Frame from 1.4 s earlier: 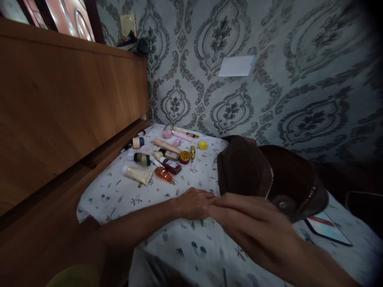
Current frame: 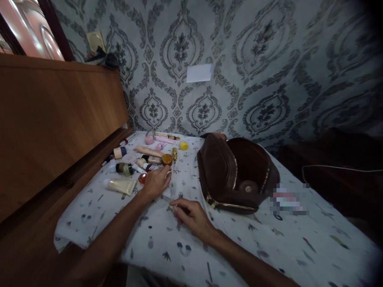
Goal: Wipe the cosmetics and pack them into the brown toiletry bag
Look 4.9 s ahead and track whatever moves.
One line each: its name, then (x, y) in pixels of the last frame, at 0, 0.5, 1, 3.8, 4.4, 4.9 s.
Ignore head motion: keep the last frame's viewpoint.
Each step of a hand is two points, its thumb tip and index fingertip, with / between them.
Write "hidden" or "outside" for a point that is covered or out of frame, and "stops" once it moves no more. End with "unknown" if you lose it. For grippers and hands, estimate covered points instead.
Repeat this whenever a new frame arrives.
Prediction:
left hand: (169, 173)/(171, 172) (175, 183)/(174, 185) (175, 184)/(174, 185) (177, 186)/(177, 189) stops
right hand: (172, 208)/(169, 209) (185, 195)/(184, 201) (190, 207)/(189, 215) (280, 149)/(277, 147) (165, 151)/(162, 150) (156, 148)/(156, 148)

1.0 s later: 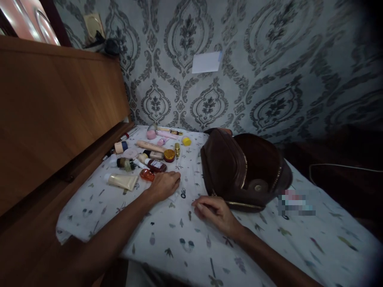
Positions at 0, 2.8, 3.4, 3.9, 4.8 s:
right hand: (195, 206)/(193, 213) (299, 147)/(295, 144) (168, 146)/(165, 145) (158, 143)/(158, 143) (130, 157)/(129, 148)

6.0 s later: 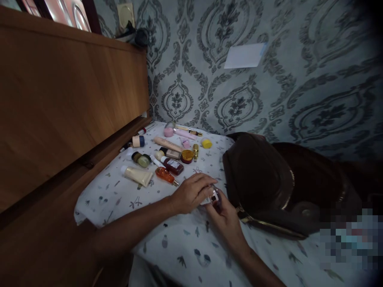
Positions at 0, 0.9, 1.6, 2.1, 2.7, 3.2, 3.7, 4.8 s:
round pink cosmetic jar: (214, 196) (211, 200) (220, 192) (217, 191) (221, 192) (214, 198) (216, 193) (215, 199)
white wet wipe: (205, 199) (208, 184) (210, 179) (211, 178) (216, 184) (215, 179) (214, 180) (215, 184)
left hand: (213, 189)/(219, 185) (212, 183)/(214, 184) (210, 181)/(216, 173) (212, 186)/(218, 173) (215, 191)/(223, 176) (211, 185)/(220, 174) (211, 185)/(219, 175) (213, 186)/(222, 178)
right hand: (204, 199)/(204, 189) (205, 201)/(206, 197) (219, 191)/(218, 183) (227, 186)/(213, 182) (221, 188)/(217, 184) (218, 190)/(208, 185) (219, 191)/(215, 188) (221, 193)/(217, 188)

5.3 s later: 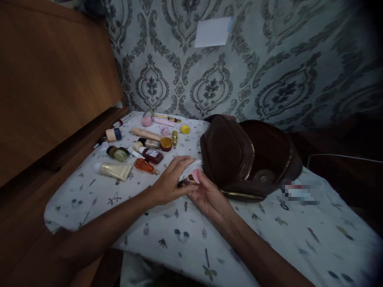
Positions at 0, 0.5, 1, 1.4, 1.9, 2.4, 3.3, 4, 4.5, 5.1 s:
round pink cosmetic jar: (193, 177) (188, 177) (190, 170) (190, 165) (191, 172) (190, 176) (194, 176) (191, 174) (189, 178) (189, 179)
white wet wipe: (190, 168) (182, 163) (181, 164) (174, 160) (182, 159) (185, 163) (185, 180) (182, 165) stops
left hand: (195, 183)/(196, 159) (186, 168)/(190, 155) (195, 182)/(188, 153) (187, 166)/(185, 153) (182, 161)/(187, 155) (180, 164)/(188, 157) (182, 173)/(187, 182) (181, 162)/(188, 158) (183, 162)/(190, 157) (180, 161)/(191, 159)
right hand: (195, 171)/(193, 168) (191, 175)/(190, 172) (198, 167)/(189, 167) (199, 169)/(199, 168) (198, 175)/(195, 168) (185, 188)/(193, 166) (182, 186)/(193, 163) (199, 174)/(191, 166) (201, 175)/(186, 170) (199, 168)/(186, 170)

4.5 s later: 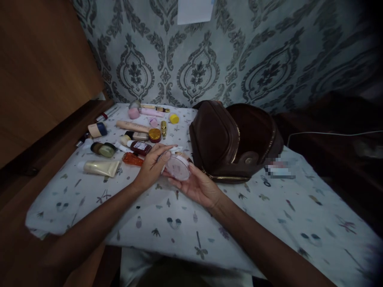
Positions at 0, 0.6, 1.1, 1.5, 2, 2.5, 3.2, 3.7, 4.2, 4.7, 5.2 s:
round pink cosmetic jar: (178, 167) (178, 168) (177, 169) (178, 173) (181, 174) (187, 167) (188, 165) (189, 165) (183, 172) (185, 166) (186, 164)
white wet wipe: (172, 151) (172, 153) (171, 154) (173, 160) (171, 180) (178, 167) (183, 172) (178, 173) (176, 164) (168, 167) (179, 169)
left hand: (170, 152)/(178, 146) (167, 151)/(179, 148) (171, 155)/(180, 149) (174, 159)/(183, 154) (177, 164)/(188, 161) (178, 173)/(184, 185) (177, 170)/(187, 178) (174, 170)/(181, 182) (170, 162)/(183, 162) (170, 155)/(177, 154) (176, 167)/(185, 173)
right hand: (188, 163)/(174, 159) (187, 157)/(175, 160) (184, 161)/(175, 161) (189, 161)/(174, 168) (190, 156)/(175, 169) (198, 150)/(182, 163) (197, 150)/(183, 160) (196, 152)/(184, 160) (190, 153)/(175, 166) (194, 151)/(179, 159) (194, 151)/(181, 157)

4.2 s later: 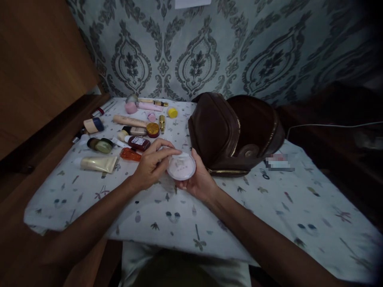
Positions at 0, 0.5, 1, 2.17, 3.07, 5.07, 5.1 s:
round pink cosmetic jar: (181, 167) (183, 161) (185, 159) (254, 138) hidden hidden hidden
white wet wipe: (175, 158) (167, 162) (177, 163) (168, 172) (172, 173) stops
left hand: (169, 156)/(182, 156) (168, 150)/(176, 148) (175, 161)/(184, 167) (177, 158)/(170, 156) (183, 160)/(174, 156) (180, 165)/(179, 165) (180, 166)/(179, 166)
right hand: (188, 147)/(174, 160) (192, 145)/(177, 153) (193, 145)/(179, 151) (238, 154)/(251, 111) unknown

